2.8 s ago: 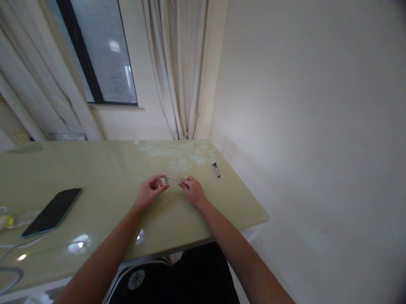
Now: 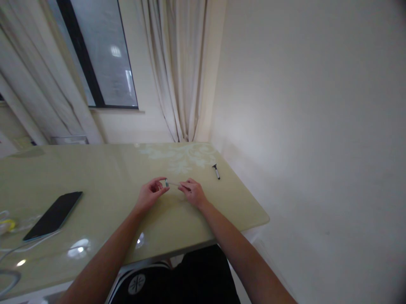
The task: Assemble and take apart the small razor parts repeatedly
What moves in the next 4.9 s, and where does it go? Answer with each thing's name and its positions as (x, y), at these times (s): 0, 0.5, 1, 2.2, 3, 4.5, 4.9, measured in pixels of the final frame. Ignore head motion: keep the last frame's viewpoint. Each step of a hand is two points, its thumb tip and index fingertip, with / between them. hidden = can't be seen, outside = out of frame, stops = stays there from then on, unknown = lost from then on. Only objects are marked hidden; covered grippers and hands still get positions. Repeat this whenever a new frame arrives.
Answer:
white brush with dark bristles: (178, 185) (178, 183) (178, 184) (223, 182) (231, 185) (233, 188) (233, 188)
green-striped razor cartridge: (166, 184) (166, 183) (166, 183) (205, 184) stops
left hand: (168, 187)/(166, 179) (168, 187)/(166, 179) (168, 187)/(166, 179) (206, 189)/(204, 182) (207, 192)/(205, 186) (193, 207)/(184, 216) (193, 202)/(186, 209)
right hand: (178, 187)/(176, 185) (178, 187)/(176, 185) (178, 186)/(177, 185) (222, 187)/(223, 189) (234, 186)/(231, 187) (194, 198)/(201, 206) (199, 185)/(204, 195)

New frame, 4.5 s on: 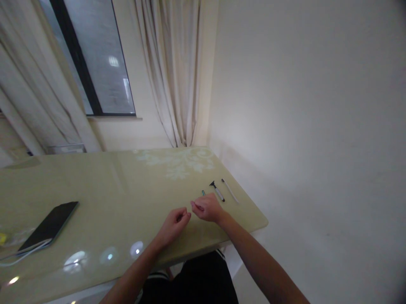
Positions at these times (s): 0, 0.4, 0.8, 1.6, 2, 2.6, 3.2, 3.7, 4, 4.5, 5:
white brush with dark bristles: (230, 191) (230, 191) (230, 191) (230, 191) (230, 191) (228, 190) (179, 185) (179, 193) stops
black and silver razor handle: (218, 193) (218, 193) (215, 187) (176, 191) (163, 199) stops
green-striped razor cartridge: (204, 193) (203, 192) (202, 192) (144, 198) (145, 201) (144, 202) (143, 199) (145, 202) stops
dark razor cartridge: (212, 183) (212, 183) (211, 184) (170, 186) (161, 189) stops
left hand: (191, 214)/(182, 223) (191, 208)/(184, 215) (205, 196)/(202, 192) (148, 201)/(146, 196) (149, 203)/(147, 198) (150, 205)/(147, 198) (148, 200)/(144, 198) (150, 201)/(146, 197) (151, 203)/(147, 200) (145, 207)/(143, 199) (146, 207)/(144, 199)
right hand: (192, 204)/(199, 213) (197, 190)/(202, 201) (218, 180)/(217, 184) (178, 194)/(177, 188) (162, 199)/(164, 191) (229, 189)/(229, 190) (183, 190)/(179, 188) (184, 196)/(180, 193) (182, 197)/(178, 196) (186, 190)/(185, 188) (186, 190)/(185, 190)

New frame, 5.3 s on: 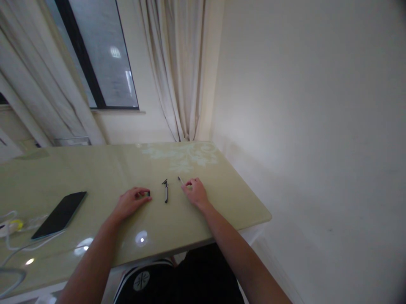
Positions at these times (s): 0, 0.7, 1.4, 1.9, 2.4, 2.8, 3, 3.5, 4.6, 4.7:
black and silver razor handle: (166, 192) (166, 192) (169, 189) (190, 180) (186, 187) (185, 189) (186, 188) (206, 171) (193, 185) (185, 187)
dark razor cartridge: (165, 182) (165, 182) (169, 181) (190, 170) (178, 183) (177, 186) (178, 186) (194, 190) (213, 184) (213, 184)
left hand: (151, 196)/(148, 192) (152, 195)/(151, 191) (171, 192)/(165, 199) (186, 188)/(185, 191) (178, 187)/(178, 179) (180, 190)/(180, 181) (180, 190)/(180, 181) (197, 193)/(195, 185) (155, 180)/(153, 181) (148, 184)/(146, 186)
right hand: (183, 186)/(186, 186) (183, 189)/(185, 187) (185, 185)/(186, 184) (189, 173)/(186, 180) (185, 180)/(183, 194) (183, 182)/(185, 196) (183, 182)/(187, 196) (207, 167)/(204, 179) (189, 184)/(194, 187) (182, 187)/(187, 187)

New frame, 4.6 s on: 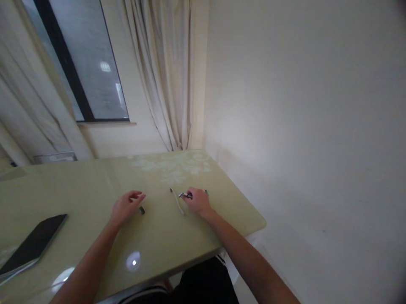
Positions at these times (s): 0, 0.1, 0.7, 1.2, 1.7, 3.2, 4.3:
black and silver razor handle: (186, 196) (178, 199) (171, 198) (178, 191) stops
green-striped razor cartridge: (142, 210) (142, 210) (144, 207) (166, 195) (164, 197) (165, 198) (161, 200)
left hand: (146, 194)/(144, 195) (138, 199)/(137, 201) (149, 207)/(148, 203) (169, 198)/(168, 190) (167, 201)/(166, 191) (166, 200)/(166, 199) (166, 201)/(171, 196)
right hand: (182, 195)/(188, 198) (175, 200)/(180, 199) (165, 198)/(169, 203) (169, 192)/(165, 198) (167, 196)/(164, 200) (167, 193)/(167, 194) (164, 198)/(164, 191)

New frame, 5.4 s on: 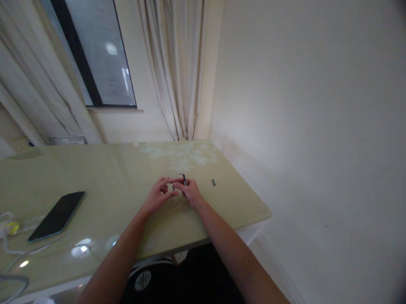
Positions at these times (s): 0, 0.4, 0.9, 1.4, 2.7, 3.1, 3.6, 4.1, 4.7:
white brush with dark bristles: (173, 198) (173, 198) (173, 198) (173, 198) (173, 198) (173, 198) (173, 198) (173, 189) (179, 181)
black and silver razor handle: (185, 180) (185, 180) (176, 187) (176, 187) (177, 186) (178, 185) (196, 172) (224, 177) (225, 177)
green-striped razor cartridge: (173, 187) (173, 188) (168, 182) (169, 183) (168, 184) (168, 185) (189, 168) (218, 172) (219, 175)
left hand: (178, 191)/(178, 180) (177, 191)/(177, 180) (169, 187)/(171, 177) (170, 189)/(171, 178) (171, 188)/(171, 179) (171, 187)/(172, 180) (172, 185)/(170, 188) (175, 192)/(168, 200) (175, 191)/(172, 196)
right hand: (173, 184)/(172, 182) (173, 183)/(171, 182) (177, 181)/(172, 192) (175, 183)/(172, 192) (173, 183)/(172, 191) (174, 184)/(172, 189) (192, 172)/(196, 171) (222, 175)/(223, 177) (221, 175)/(221, 177)

